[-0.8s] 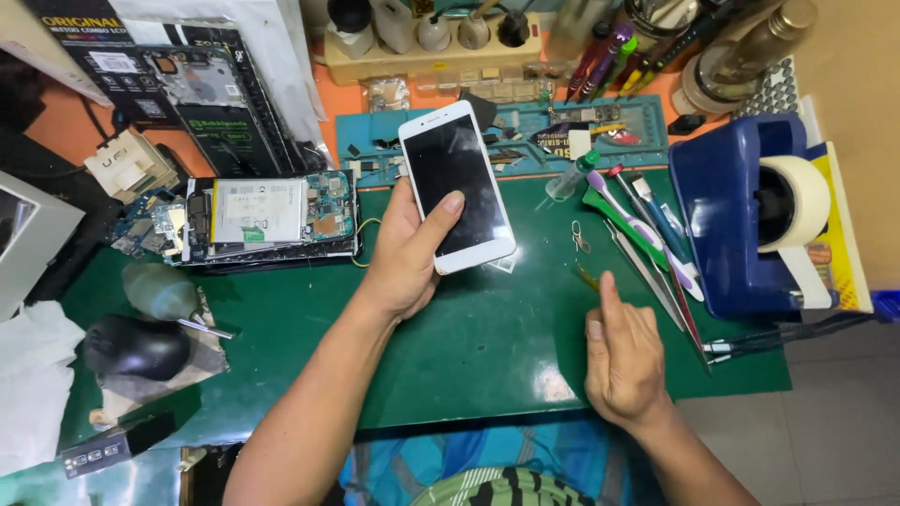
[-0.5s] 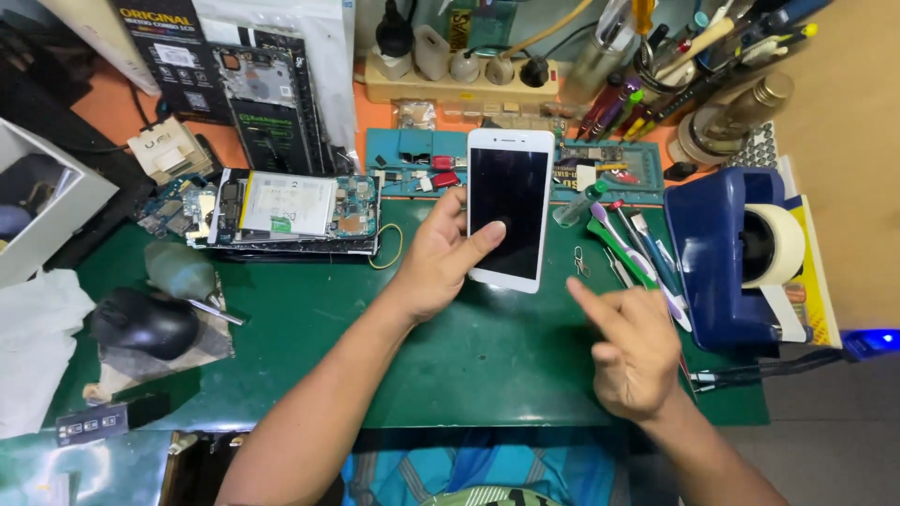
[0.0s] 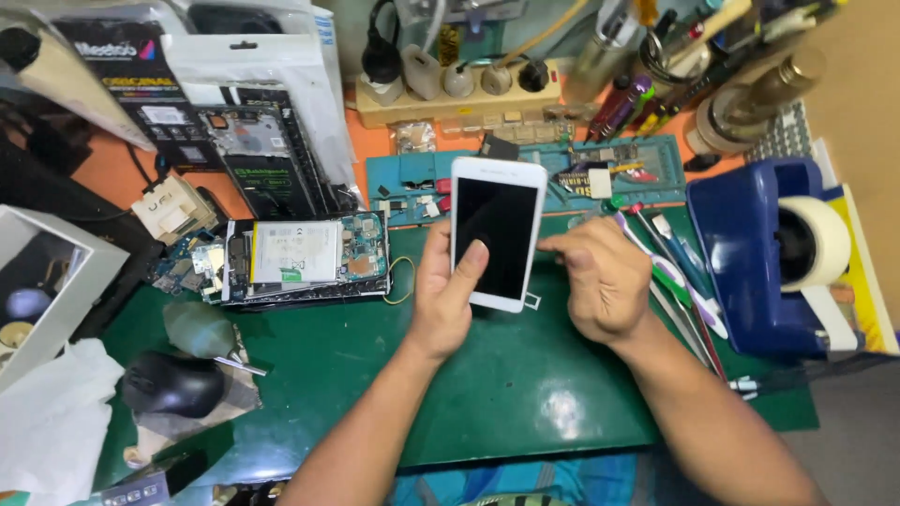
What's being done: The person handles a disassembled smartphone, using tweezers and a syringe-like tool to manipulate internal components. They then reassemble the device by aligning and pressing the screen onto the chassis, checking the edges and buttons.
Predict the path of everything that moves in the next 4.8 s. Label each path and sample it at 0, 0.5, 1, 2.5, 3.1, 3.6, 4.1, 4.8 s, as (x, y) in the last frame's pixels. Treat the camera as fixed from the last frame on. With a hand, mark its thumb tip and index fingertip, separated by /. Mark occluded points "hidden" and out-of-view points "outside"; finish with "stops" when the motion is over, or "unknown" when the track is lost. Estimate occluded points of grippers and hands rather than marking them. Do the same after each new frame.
white smartphone: (495, 233) (537, 265) (468, 268) (464, 285) (458, 273) (454, 264) (443, 257) (444, 263)
left hand: (474, 244)/(478, 229) (515, 250)/(451, 213) (488, 253)/(420, 202) (492, 279)/(415, 216) (466, 253)/(404, 210) (477, 249)/(395, 196) (464, 247)/(393, 201) (477, 259)/(392, 202)
right hand: (578, 247)/(538, 247) (581, 305)/(587, 277) (536, 325)/(526, 305) (522, 348)/(516, 322) (519, 327)/(504, 306) (510, 338)/(506, 310) (504, 334)/(496, 305) (513, 337)/(495, 309)

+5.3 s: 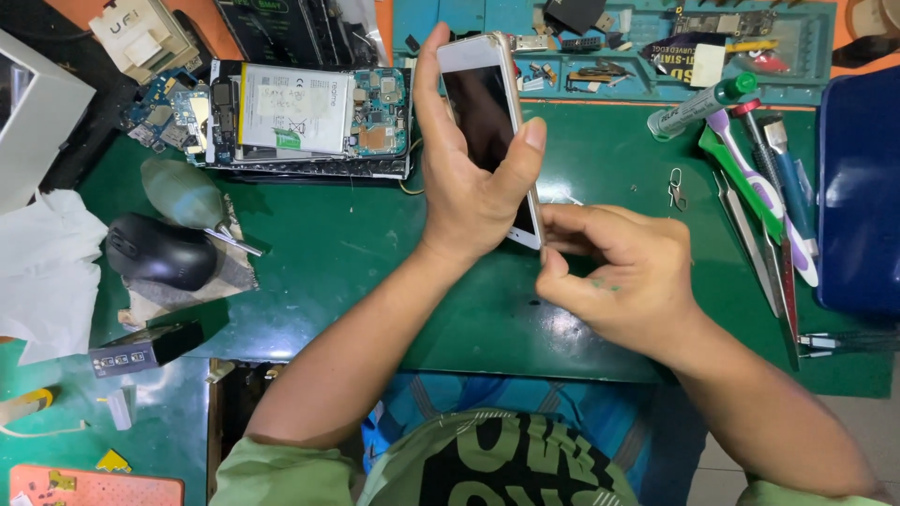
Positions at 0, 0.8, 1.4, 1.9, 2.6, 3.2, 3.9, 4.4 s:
white smartphone: (494, 141) (509, 149) (554, 180) (600, 213) (481, 142) (540, 122) (542, 180) (541, 179)
left hand: (535, 127)/(439, 32) (548, 135)/(457, 30) (582, 153)/(524, 59) (650, 230)/(577, 90) (483, 94)/(459, 39) (510, 90)/(467, 61) (590, 227)/(601, 118) (578, 220)/(595, 105)
right hand: (556, 253)/(540, 214) (551, 239)/(552, 180) (589, 214)/(592, 167) (662, 179)/(668, 145) (541, 257)/(539, 202) (592, 210)/(597, 177) (615, 221)/(596, 179) (608, 246)/(623, 176)

